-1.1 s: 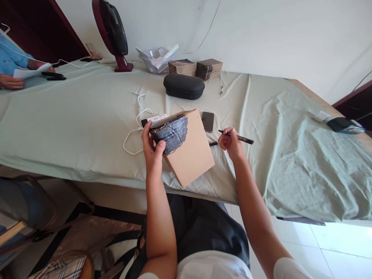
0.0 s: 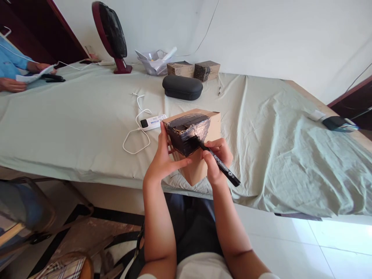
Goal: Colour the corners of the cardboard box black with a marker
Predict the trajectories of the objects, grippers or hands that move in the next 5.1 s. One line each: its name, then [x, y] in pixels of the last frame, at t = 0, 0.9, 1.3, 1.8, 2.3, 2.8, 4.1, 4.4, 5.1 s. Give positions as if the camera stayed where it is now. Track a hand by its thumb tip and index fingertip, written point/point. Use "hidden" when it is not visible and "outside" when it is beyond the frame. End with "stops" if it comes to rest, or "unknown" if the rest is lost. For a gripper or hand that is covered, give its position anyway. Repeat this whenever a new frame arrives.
cardboard box with blackened corner: [193, 143] [181, 136] [186, 144] [185, 138] [182, 134] [179, 134] [175, 137] stops
black marker: [219, 163] [217, 175] [235, 159] [243, 156] [215, 171] [218, 170] [222, 149] [215, 152] [210, 148]
black marker cap: [213, 142] [213, 142] [213, 142] [213, 142] [213, 142] [213, 142] [213, 142] [209, 145] [205, 141]
left hand: [192, 161]/[161, 121] [191, 152]/[174, 119] [185, 165]/[188, 126] [182, 163]/[172, 121] [188, 158]/[158, 117] [184, 155]/[152, 118] [172, 149]/[144, 121] stops
right hand: [204, 151]/[204, 149] [198, 156]/[196, 156] [217, 147]/[215, 146] [228, 147]/[227, 150] [196, 159]/[196, 160] [198, 162]/[198, 161] [223, 153]/[218, 147] [220, 156]/[214, 150] [215, 155]/[208, 146]

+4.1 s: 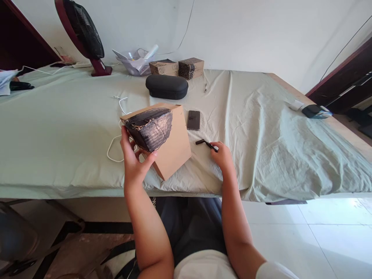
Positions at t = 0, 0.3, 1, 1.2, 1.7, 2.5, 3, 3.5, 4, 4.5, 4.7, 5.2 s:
cardboard box with blackened corner: [160, 139] [160, 140] [159, 139] [158, 140] [157, 140] [158, 139] [160, 139] [161, 139] [159, 135] [177, 124] [183, 119] [180, 129]
black marker: [212, 146] [206, 150] [199, 146] [197, 147] [191, 140] hidden hidden hidden [208, 141] hidden hidden hidden
black marker cap: [199, 142] [196, 144] [191, 141] [190, 141] [187, 138] hidden hidden hidden hidden hidden hidden hidden
left hand: [158, 153]/[124, 126] [158, 153]/[124, 126] [157, 153]/[123, 126] [156, 153]/[123, 126] [155, 153]/[121, 126] [156, 154]/[123, 129] [158, 154]/[125, 129] [156, 152]/[122, 131] [146, 148]/[114, 140] [137, 138]/[141, 135] [141, 121]/[152, 130] [143, 119]/[155, 120]
right hand: [213, 150]/[208, 144] [210, 154]/[204, 148] [206, 153]/[198, 144] [204, 153]/[196, 145] [189, 142]/[189, 141] [203, 131]/[200, 140] [199, 132]/[201, 144] [201, 129]/[201, 140] [197, 133]/[193, 134] [204, 130]/[198, 125] [215, 125]/[205, 118] [211, 124]/[207, 124]

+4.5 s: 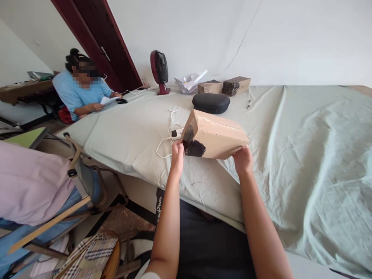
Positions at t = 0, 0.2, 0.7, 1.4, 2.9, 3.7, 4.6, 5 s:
cardboard box with blackened corner: [214, 136] [221, 132] [216, 141] [218, 140] [214, 140] [214, 136] stops
left hand: [181, 142]/[183, 141] [186, 129]/[191, 138] [188, 128]/[196, 130] [200, 139]/[198, 133] [193, 141]/[190, 133] [192, 143]/[187, 132] [190, 139]/[187, 126] [191, 137]/[191, 127]
right hand: [241, 145]/[235, 139] [255, 142]/[243, 134] [249, 141]/[245, 140] [241, 148]/[245, 136] [241, 145]/[243, 133] [238, 148]/[247, 134] [245, 145]/[244, 135] [247, 143]/[240, 134]

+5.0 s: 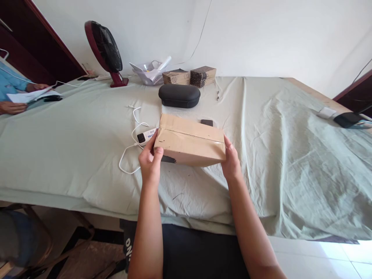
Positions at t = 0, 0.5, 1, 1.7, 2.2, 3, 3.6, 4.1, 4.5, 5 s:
cardboard box with blackened corner: [190, 141] [191, 131] [186, 138] [183, 132] [183, 129] [187, 137] [178, 141] [176, 146] [169, 144] [161, 147]
left hand: [161, 147]/[159, 131] [164, 154]/[171, 141] [152, 152]/[162, 140] [169, 158]/[158, 130] [185, 162]/[167, 132] [156, 156]/[168, 140] [166, 163]/[157, 135] [144, 162]/[165, 145] [176, 170]/[160, 138] [172, 170]/[146, 132]
right hand: [228, 143]/[218, 133] [229, 139]/[219, 138] [231, 140]/[222, 146] [225, 143]/[218, 145] [211, 151]/[209, 148] [231, 142]/[216, 142] [225, 140]/[207, 142] [209, 157]/[202, 146] [196, 168]/[191, 162] [214, 149]/[214, 148]

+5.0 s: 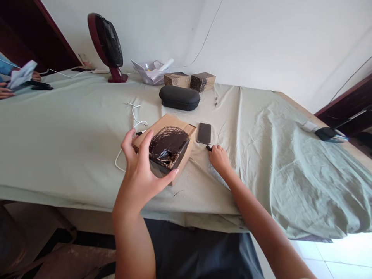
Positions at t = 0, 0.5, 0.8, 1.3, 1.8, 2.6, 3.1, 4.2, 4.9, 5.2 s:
cardboard box with blackened corner: [167, 146] [168, 145] [169, 144] [167, 143] [165, 144] [164, 145] [177, 182] [166, 174] [170, 174] [171, 169]
black marker: [216, 157] [213, 156] [212, 155] [212, 157] [223, 159] [213, 155] [214, 163] [231, 203] [235, 185] [215, 213]
black marker cap: [209, 148] [205, 148] [204, 149] [201, 150] [204, 151] stops
left hand: [174, 169]/[155, 131] [176, 166]/[150, 128] [175, 166]/[150, 129] [173, 167]/[147, 129] [170, 170]/[125, 132] [169, 166]/[123, 132] [161, 162]/[147, 137] [180, 190]/[169, 147] [167, 190]/[135, 143] [173, 182]/[137, 139]
right hand: [211, 152]/[211, 151] [207, 152]/[206, 154] [206, 153]/[205, 153] [202, 154]/[203, 150] [220, 152]/[215, 143] [215, 146]/[210, 146] [197, 155]/[206, 146] [199, 175]/[199, 183] [215, 168]/[215, 173] [191, 198]/[193, 202]

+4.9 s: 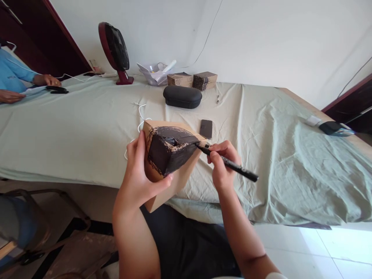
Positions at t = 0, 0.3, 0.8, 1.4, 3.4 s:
cardboard box with blackened corner: [173, 157] [174, 154] [170, 146] [166, 145] [173, 137]
black marker: [228, 164] [210, 184] [224, 154] [207, 148] [209, 147]
black marker cap: [207, 146] [207, 146] [207, 146] [200, 142] [202, 147]
left hand: [171, 172]/[143, 130] [175, 166]/[145, 128] [170, 160]/[138, 127] [165, 159]/[135, 128] [169, 151]/[150, 131]
right hand: [211, 151]/[211, 155] [190, 175]/[192, 175] [222, 156]/[218, 148] [203, 149]/[203, 145] unknown

